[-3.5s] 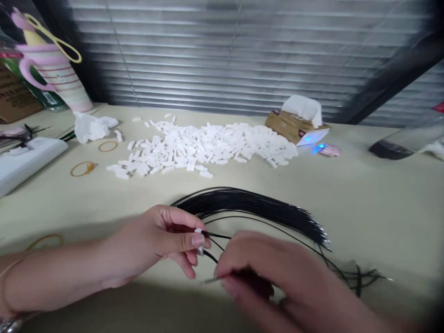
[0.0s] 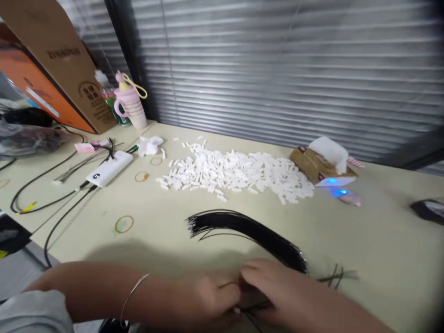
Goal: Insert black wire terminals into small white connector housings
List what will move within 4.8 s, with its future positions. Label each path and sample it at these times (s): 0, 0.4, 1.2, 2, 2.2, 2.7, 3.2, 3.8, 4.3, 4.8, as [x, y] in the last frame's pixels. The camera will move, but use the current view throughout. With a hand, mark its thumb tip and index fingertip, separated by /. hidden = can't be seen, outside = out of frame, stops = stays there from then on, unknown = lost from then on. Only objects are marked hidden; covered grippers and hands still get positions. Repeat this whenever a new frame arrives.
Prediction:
white connector housing with black wires: [237, 310] [227, 320] [224, 252] [225, 252] [225, 252] [224, 254] [226, 252] [224, 253] stops
black wire with metal terminals: hidden [201, 235] [253, 264] [253, 264] [253, 263] [245, 265] [249, 260] [244, 258] [242, 253] [242, 257]
left hand: [238, 320]/[238, 314] outside/[226, 326] [229, 253]/[229, 252] [231, 254]/[229, 253] [231, 257]/[229, 252] [230, 261]/[228, 257] [231, 253]/[231, 253] [232, 253]/[230, 255] [231, 248]/[228, 250] [231, 249]/[229, 250]
right hand: [259, 300]/[249, 296] [205, 232]/[203, 235] [236, 254]/[236, 267] [238, 255]/[237, 264] [236, 254]/[236, 264] [233, 254]/[233, 268] [240, 254]/[237, 263] [240, 252]/[237, 264] [245, 254]/[241, 262] [239, 254]/[238, 264]

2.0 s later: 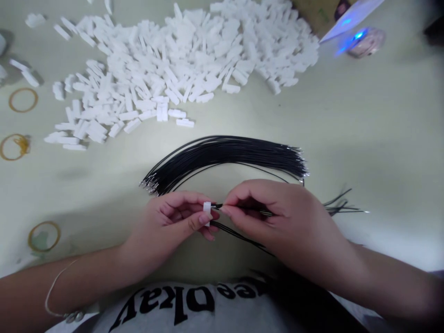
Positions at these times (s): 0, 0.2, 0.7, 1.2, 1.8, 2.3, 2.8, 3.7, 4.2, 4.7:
black wire with metal terminals: [250, 209] [250, 209] [240, 216] [243, 207] [237, 209] [231, 204] [233, 210] [220, 210] [219, 212] [232, 214]
left hand: [216, 213]/[213, 209] [217, 216]/[213, 209] [217, 222]/[214, 219] [216, 211]/[215, 211] [218, 213]/[215, 212] [214, 209]/[211, 210] [215, 212]/[211, 210] [218, 216]/[213, 213] [218, 218]/[214, 214] [217, 220]/[214, 220]
right hand: [226, 205]/[228, 219] [223, 205]/[227, 219] [220, 211]/[224, 226] [229, 205]/[228, 219] [229, 206]/[228, 219] [237, 204]/[233, 215] [229, 209]/[229, 219] [225, 208]/[228, 218] [221, 208]/[226, 221] [226, 208]/[226, 223]

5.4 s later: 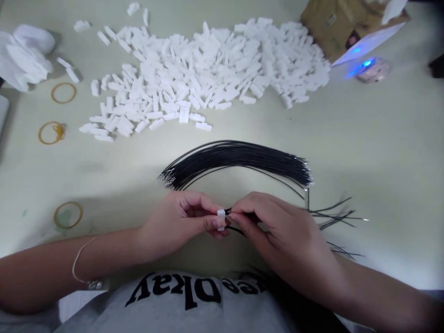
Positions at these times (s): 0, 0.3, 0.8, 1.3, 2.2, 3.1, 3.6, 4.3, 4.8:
white connector housing with black wires: [221, 219] [223, 217] [221, 219] [220, 217] [217, 218] [233, 247] [234, 247] [234, 247] [233, 253]
black wire with metal terminals: hidden hidden hidden hidden hidden hidden [181, 192] [180, 193] [185, 204]
left hand: [231, 229]/[223, 222] [235, 221]/[225, 216] [238, 226]/[224, 220] [230, 217]/[220, 216] [232, 215]/[222, 215] [235, 254]/[239, 254] [233, 252]/[238, 252] [232, 252]/[238, 251] [232, 257]/[238, 257]
right hand: [234, 212]/[234, 225] [235, 212]/[233, 222] [195, 165]/[194, 172] [179, 167]/[183, 174] [173, 167]/[174, 173] [187, 185]/[188, 189] [187, 185]/[188, 190] [185, 186]/[185, 187] [197, 194]/[197, 200]

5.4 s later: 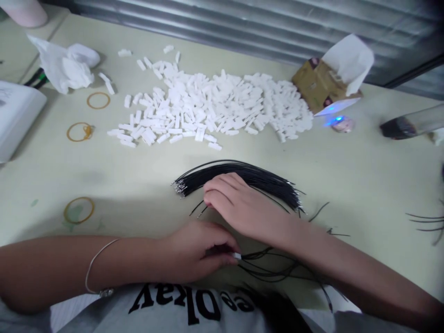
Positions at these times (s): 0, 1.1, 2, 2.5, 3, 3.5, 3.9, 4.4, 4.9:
white connector housing with black wires: [237, 256] [220, 204] [222, 206] stops
black wire with metal terminals: [201, 207] [334, 218] [250, 218] stops
left hand: [238, 260]/[238, 263] [226, 201]/[220, 201] [228, 203]/[224, 202] [230, 203]/[224, 201] [230, 204]/[225, 201] [229, 205]/[225, 202] stops
right hand: [212, 202]/[211, 206] [302, 211]/[293, 218] [240, 213]/[243, 226] [242, 212]/[249, 229] [240, 212]/[247, 227] [240, 215]/[246, 228] [241, 215]/[246, 230] [241, 217]/[244, 230] [242, 215]/[244, 227]

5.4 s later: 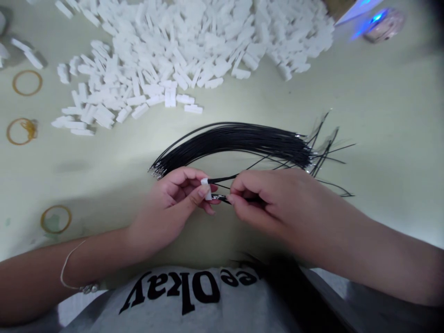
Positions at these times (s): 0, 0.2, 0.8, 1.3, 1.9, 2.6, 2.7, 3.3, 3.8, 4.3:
white connector housing with black wires: [206, 189] [206, 189] [207, 191] [206, 189] [206, 192] [206, 192] [206, 189] [213, 196] [213, 196] [216, 203]
black wire with metal terminals: [243, 197] [242, 198] [242, 200] [240, 198] [236, 198] [226, 198] [216, 195] [242, 199] [224, 201] [223, 205]
left hand: [214, 186]/[209, 184] [213, 188]/[210, 184] [214, 191]/[208, 187] [212, 188]/[207, 185] [214, 190]/[210, 187] [214, 188]/[209, 186] [216, 187]/[209, 186] [220, 197]/[216, 185] [220, 198]/[212, 190] [222, 208]/[214, 195]
right hand: [234, 194]/[242, 209] [233, 194]/[241, 209] [231, 200]/[238, 213] [231, 196]/[237, 210] [225, 198]/[231, 212] [221, 198]/[222, 210] [223, 196]/[221, 208] [237, 198]/[235, 214] [228, 196]/[222, 206] [225, 201]/[222, 215]

